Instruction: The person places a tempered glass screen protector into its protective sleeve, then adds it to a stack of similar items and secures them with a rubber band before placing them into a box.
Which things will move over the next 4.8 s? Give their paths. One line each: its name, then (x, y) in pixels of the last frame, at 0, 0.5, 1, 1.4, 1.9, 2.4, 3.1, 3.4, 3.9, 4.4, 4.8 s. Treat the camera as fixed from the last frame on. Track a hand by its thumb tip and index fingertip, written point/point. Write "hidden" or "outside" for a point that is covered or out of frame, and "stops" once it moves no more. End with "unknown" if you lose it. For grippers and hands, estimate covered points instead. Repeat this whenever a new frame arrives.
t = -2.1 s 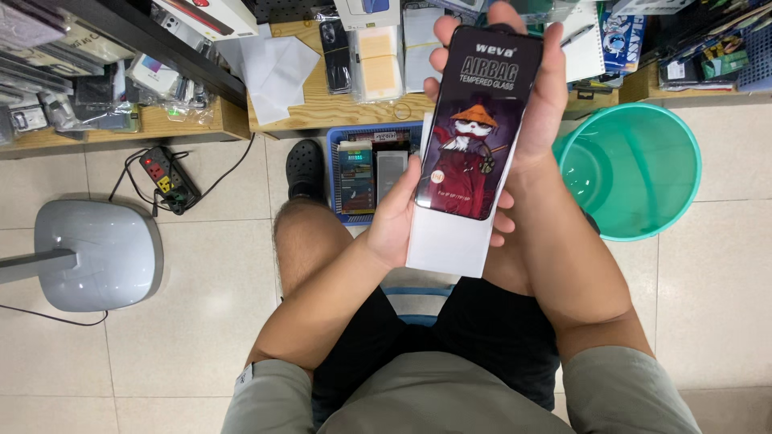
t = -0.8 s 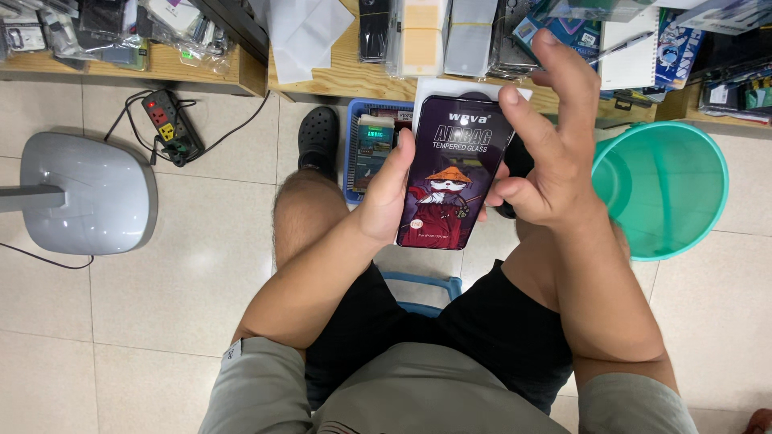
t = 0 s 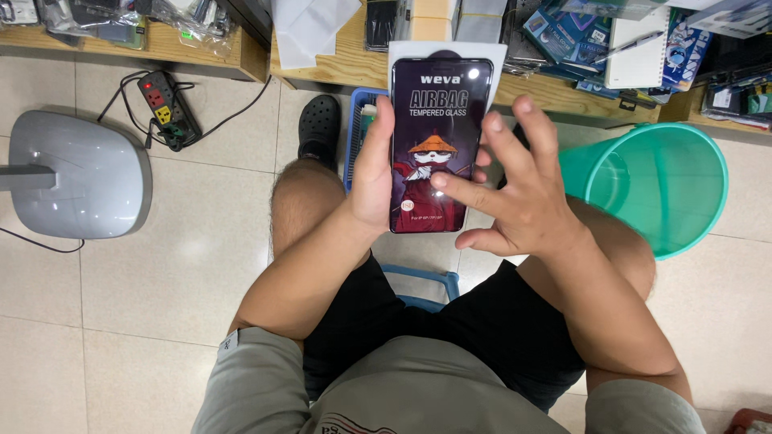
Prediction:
black-edged tempered glass screen protector: (437, 145) (427, 131) (474, 166) (454, 159) (403, 114) (388, 110) (401, 118) (389, 112) (415, 123) (442, 144) (480, 139)
white translucent protective sleeve: (440, 135) (428, 119) (457, 150) (444, 145) (401, 104) (384, 104) (398, 111) (388, 102) (389, 86) (436, 129) (469, 143)
left hand: (380, 101)/(478, 128) (369, 92)/(463, 104) (454, 137)/(496, 122) (430, 120)/(493, 111) (346, 74)/(442, 87) (329, 67)/(423, 61) (343, 73)/(434, 85) (330, 69)/(423, 73) (386, 93)/(422, 95) (427, 152)/(444, 84) (484, 206)/(470, 103)
right hand: (468, 252)/(438, 180) (470, 267)/(439, 197) (462, 210)/(465, 121) (446, 221)/(442, 132) (402, 270)/(374, 207) (451, 247)/(435, 177) (428, 266)/(401, 213) (456, 254)/(432, 199) (426, 267)/(400, 216) (467, 250)/(434, 192) (509, 243)/(467, 170)

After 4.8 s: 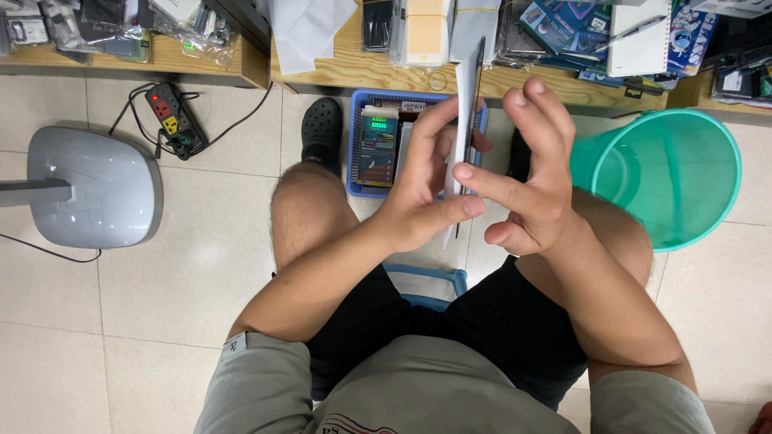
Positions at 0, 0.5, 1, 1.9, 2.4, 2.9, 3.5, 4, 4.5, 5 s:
black-edged tempered glass screen protector: (470, 139) (527, 148) (506, 149) (471, 150) (449, 144) (389, 106) (385, 104) (404, 112) (543, 71) (576, 77)
white translucent protective sleeve: (460, 142) (499, 153) (500, 162) (448, 141) (443, 136) (385, 100) (376, 102) (361, 94) (382, 85) (453, 106)
left hand: (477, 205)/(459, 103) (503, 232)/(499, 132) (497, 233)/(501, 149) (435, 169)/(498, 133) (414, 109)/(468, 112) (346, 81)/(390, 69) (337, 80)/(399, 49) (370, 109)/(409, 59) (369, 106)/(379, 67) (437, 114)/(449, 125)
right hand: (502, 241)/(458, 169) (567, 218)/(541, 131) (615, 197)/(540, 124) (600, 142)/(549, 63) (528, 133)/(502, 53) (468, 221)/(432, 143) (461, 227)/(437, 147) (431, 198)/(461, 104) (572, 128)/(544, 56) (621, 108)/(535, 91)

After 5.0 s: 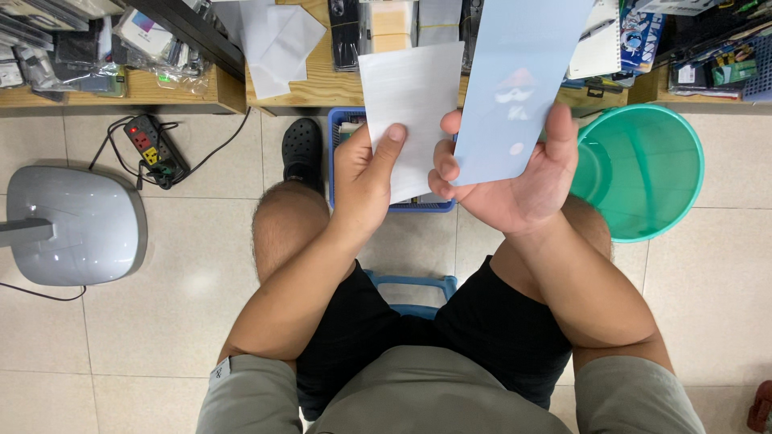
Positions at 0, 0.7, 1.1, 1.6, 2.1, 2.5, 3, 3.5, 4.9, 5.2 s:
black-edged tempered glass screen protector: (516, 84) (522, 118) (514, 95) (518, 94) (524, 86) (607, 61) (586, 65) (584, 68) (456, 87) (450, 76)
white translucent protective sleeve: (413, 118) (419, 120) (416, 124) (419, 125) (419, 128) (423, 122) (446, 138) (451, 144) (435, 164) (438, 159)
left hand: (397, 128)/(412, 136) (407, 133)/(412, 144) (409, 134)/(417, 135) (409, 134)/(417, 136) (403, 130)/(409, 144) (412, 139)/(409, 145) (434, 153)/(427, 153) (423, 162)/(430, 158) (409, 148)/(419, 144) (408, 147)/(419, 137)
right hand: (561, 110)/(480, 100) (561, 139)/(479, 125) (556, 113)/(474, 104) (560, 112)/(479, 107) (568, 117)/(487, 99) (643, 104)/(617, 31) (627, 102)/(590, 38) (601, 121)/(582, 45) (493, 130)/(493, 127) (491, 125)/(491, 125)

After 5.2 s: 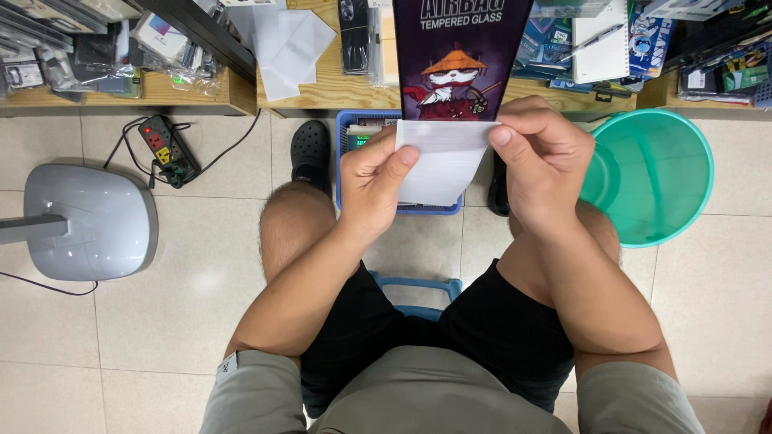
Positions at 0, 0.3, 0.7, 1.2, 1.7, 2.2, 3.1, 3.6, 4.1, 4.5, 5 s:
black-edged tempered glass screen protector: (455, 78) (460, 117) (461, 100) (451, 78) (453, 82) (458, 86) (459, 83) (461, 86) (458, 93) (474, 161) (461, 146)
white translucent protective sleeve: (442, 159) (439, 162) (437, 165) (436, 156) (436, 159) (438, 162) (443, 162) (444, 162) (444, 160) (452, 167) (447, 176)
left hand: (413, 147)/(423, 138) (405, 152)/(420, 131) (398, 155)/(419, 134) (405, 149)/(421, 132) (403, 151)/(424, 139) (405, 154)/(426, 140) (405, 152)/(425, 137) (404, 153)/(427, 141) (405, 151)/(425, 138) (405, 166)/(426, 134) (401, 168)/(420, 138)
right hand: (494, 127)/(495, 126) (496, 136)/(497, 135) (490, 139)/(493, 136) (487, 118)/(485, 121) (480, 119)/(480, 123) (485, 120)/(484, 124) (483, 122)/(482, 126) (485, 123)/(484, 127) (494, 127)/(496, 125) (493, 147)/(494, 144) (499, 155)/(502, 153)

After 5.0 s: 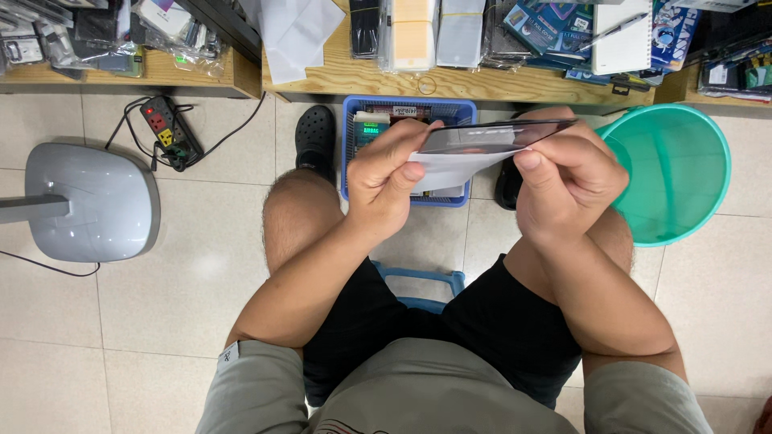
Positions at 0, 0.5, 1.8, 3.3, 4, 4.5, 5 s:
black-edged tempered glass screen protector: (480, 140) (473, 148) (470, 121) hidden hidden hidden hidden
white translucent protective sleeve: (458, 169) (462, 167) (469, 126) (441, 176) stops
white-edged tempered glass screen protector: hidden hidden hidden (417, 147) (420, 152) (397, 49) (378, 58)
white translucent protective sleeve: hidden hidden hidden (417, 147) (420, 152) (397, 49) (378, 58)
left hand: (416, 162)/(437, 130) (417, 165)/(439, 128) (437, 138)/(439, 126) (353, 110)/(346, 79) (361, 106)/(346, 74) (378, 36)/outside (277, 3)/outside
right hand: (520, 151)/(522, 148) (520, 154)/(521, 149) (511, 75)/(505, 85) (403, 169)/(437, 142) (432, 155)/(432, 159) (436, 55)/(437, 68) (408, 129)/(400, 120)

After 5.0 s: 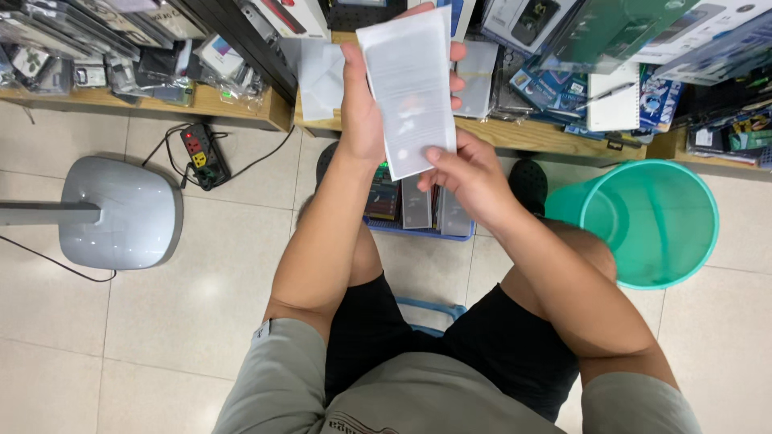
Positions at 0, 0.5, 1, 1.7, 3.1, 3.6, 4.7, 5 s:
white-edged tempered glass screen protector: (410, 94) (424, 93) (413, 89) (496, 142) (487, 158) (443, 126) (465, 140) (466, 141)
white translucent protective sleeve: (410, 94) (424, 105) (414, 114) (473, 188) (455, 236) (429, 207) stops
left hand: (341, 48)/(429, 12) (366, 57)/(461, 71) (354, 62)/(451, 63) (459, 131)/(517, 146) (444, 131)/(519, 159) (391, 112)/(476, 118) (431, 132)/(495, 131) (429, 132)/(490, 132)
right hand: (430, 153)/(422, 146) (440, 149)/(436, 126) (425, 182)/(427, 182) (562, 97)/(562, 105) (568, 94)/(478, 82) (552, 125)/(497, 74) (521, 157)/(527, 69) (502, 164)/(509, 85)

